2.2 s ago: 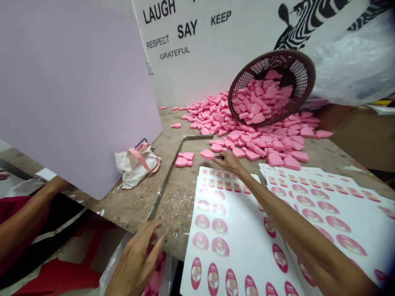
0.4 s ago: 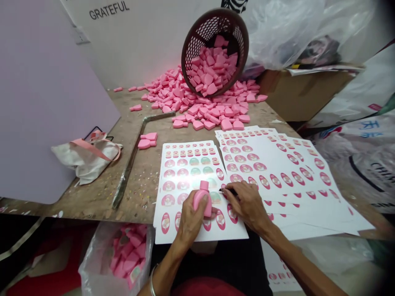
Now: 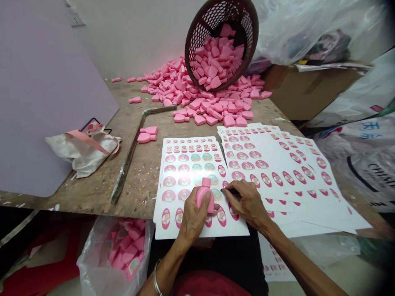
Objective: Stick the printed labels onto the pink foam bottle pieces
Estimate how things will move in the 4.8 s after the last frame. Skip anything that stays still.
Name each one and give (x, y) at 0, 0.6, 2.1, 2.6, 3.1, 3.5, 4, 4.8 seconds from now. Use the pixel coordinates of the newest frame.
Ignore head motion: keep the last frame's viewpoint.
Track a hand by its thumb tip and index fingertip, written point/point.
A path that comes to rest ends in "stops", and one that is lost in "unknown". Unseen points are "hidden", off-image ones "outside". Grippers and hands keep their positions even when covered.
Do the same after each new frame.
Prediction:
small black blade tool: (231, 191) (235, 194) (210, 194) (190, 155) (150, 138) (197, 158) (213, 186) (214, 194)
pink bottle piece: (205, 198) (204, 196) (195, 194) (147, 245) hidden hidden hidden hidden
pink bottle piece: (144, 138) (144, 138) (144, 138) (144, 138) (141, 139) (167, 191) (188, 199) (189, 199)
green label sticker: (217, 196) (211, 196) (197, 195) (148, 245) hidden hidden hidden hidden
left hand: (212, 191)/(211, 191) (192, 184)/(207, 186) (189, 187)/(192, 182) (151, 236)/(158, 227) unknown
right hand: (224, 190)/(227, 192) (221, 190)/(221, 184) (197, 202)/(204, 182) (181, 157)/(183, 155) (147, 141)/(150, 140) (185, 163)/(187, 167) (208, 186)/(209, 186) (209, 192)/(211, 195)

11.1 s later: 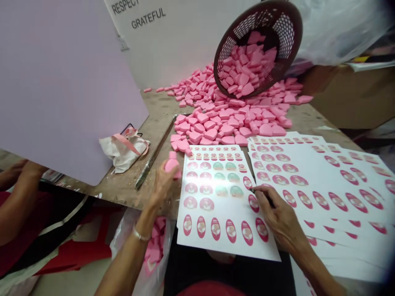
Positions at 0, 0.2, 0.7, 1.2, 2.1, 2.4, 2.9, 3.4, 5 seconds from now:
small black blade tool: (265, 195) (236, 199) (236, 193) (235, 192) (236, 196) (235, 196) (242, 198) (235, 203) hidden
pink bottle piece: (172, 167) (193, 196) (208, 200) (213, 197) (212, 201) (213, 201) (211, 199) (213, 200) (135, 241)
green label sticker: (222, 192) (222, 192) (222, 192) (222, 192) (222, 192) (221, 194) (216, 197) (210, 202) hidden
left hand: (180, 164)/(177, 165) (199, 191)/(198, 194) (213, 194)/(213, 194) (218, 190)/(217, 190) (216, 194)/(216, 192) (216, 195)/(216, 193) (195, 187)/(212, 188) (196, 187)/(216, 190) (194, 190)/(193, 192)
right hand: (254, 193)/(251, 190) (230, 197)/(231, 198) (231, 191)/(231, 189) (230, 190)/(231, 192) (231, 195)/(232, 197) (228, 194)/(231, 195) (228, 193)/(229, 189) (223, 199)/(219, 195) unknown

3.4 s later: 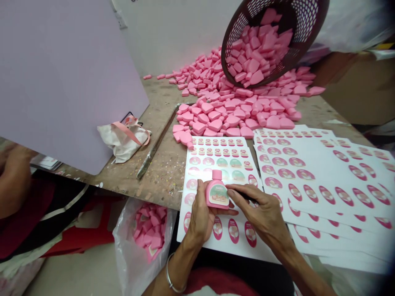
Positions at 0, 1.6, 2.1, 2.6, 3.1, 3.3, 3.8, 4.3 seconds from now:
small black blade tool: (243, 196) hidden (257, 173) (255, 174) (250, 175) (277, 173) (259, 183) (263, 179)
pink bottle piece: (217, 192) (136, 231) stops
pink bottle piece: (246, 132) hidden (225, 180) (233, 179) (232, 179) (231, 178) (232, 184) (219, 180)
green label sticker: (238, 176) (238, 176) (238, 176) (238, 176) (241, 173) (251, 170) (235, 185) (238, 182)
left hand: (201, 179)/(223, 182) (200, 182)/(199, 184) (233, 173)/(230, 176) (239, 172)/(236, 175) (239, 172)/(235, 174) (232, 169)/(234, 173) (219, 168)/(237, 174) (235, 179)/(224, 174)

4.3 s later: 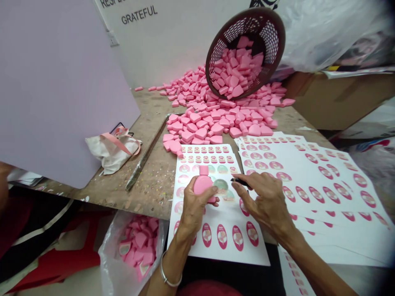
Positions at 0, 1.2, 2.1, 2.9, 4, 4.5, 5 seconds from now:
small black blade tool: (242, 183) (250, 198) (237, 198) (235, 200) (229, 199) (230, 191) (218, 192)
pink bottle piece: (204, 187) (205, 190) (204, 199) (207, 200) (206, 200) (202, 203) (205, 208)
green label sticker: (220, 187) (225, 196) (211, 199) (210, 201) (206, 202) (203, 206) (204, 212)
left hand: (218, 185)/(209, 180) (210, 184)/(205, 185) (192, 183)/(212, 187) (193, 184)/(214, 187) (195, 184)/(214, 189) (209, 206)/(209, 192) unknown
right hand: (231, 184)/(232, 179) (238, 196)/(241, 195) (218, 196)/(223, 197) (216, 198)/(218, 191) (213, 198)/(218, 190) (214, 198)/(224, 184) (198, 195)/(205, 182)

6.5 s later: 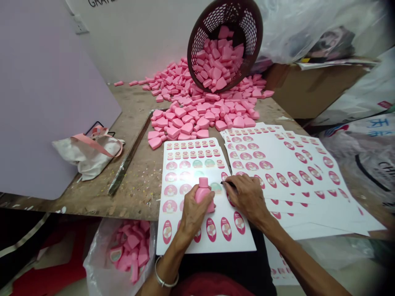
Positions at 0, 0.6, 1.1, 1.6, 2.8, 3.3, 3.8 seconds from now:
small black blade tool: (230, 184) (232, 189) (225, 191) (231, 185) (231, 187) (229, 194) (221, 194)
pink bottle piece: (204, 197) (206, 194) (205, 194) (205, 194) (204, 194) (196, 199) (196, 199)
green label sticker: (216, 187) (216, 187) (216, 187) (216, 187) (215, 186) (205, 200) (200, 201)
left hand: (215, 190)/(211, 191) (213, 186)/(211, 184) (212, 186)/(211, 184) (212, 185)/(210, 184) (211, 184)/(210, 184) (182, 180)/(206, 183) (183, 180)/(206, 182)
right hand: (226, 182)/(226, 183) (228, 185)/(228, 187) (220, 187)/(226, 189) (226, 184)/(226, 186) (223, 186)/(230, 186) (213, 194)/(211, 187) (208, 195)/(206, 189)

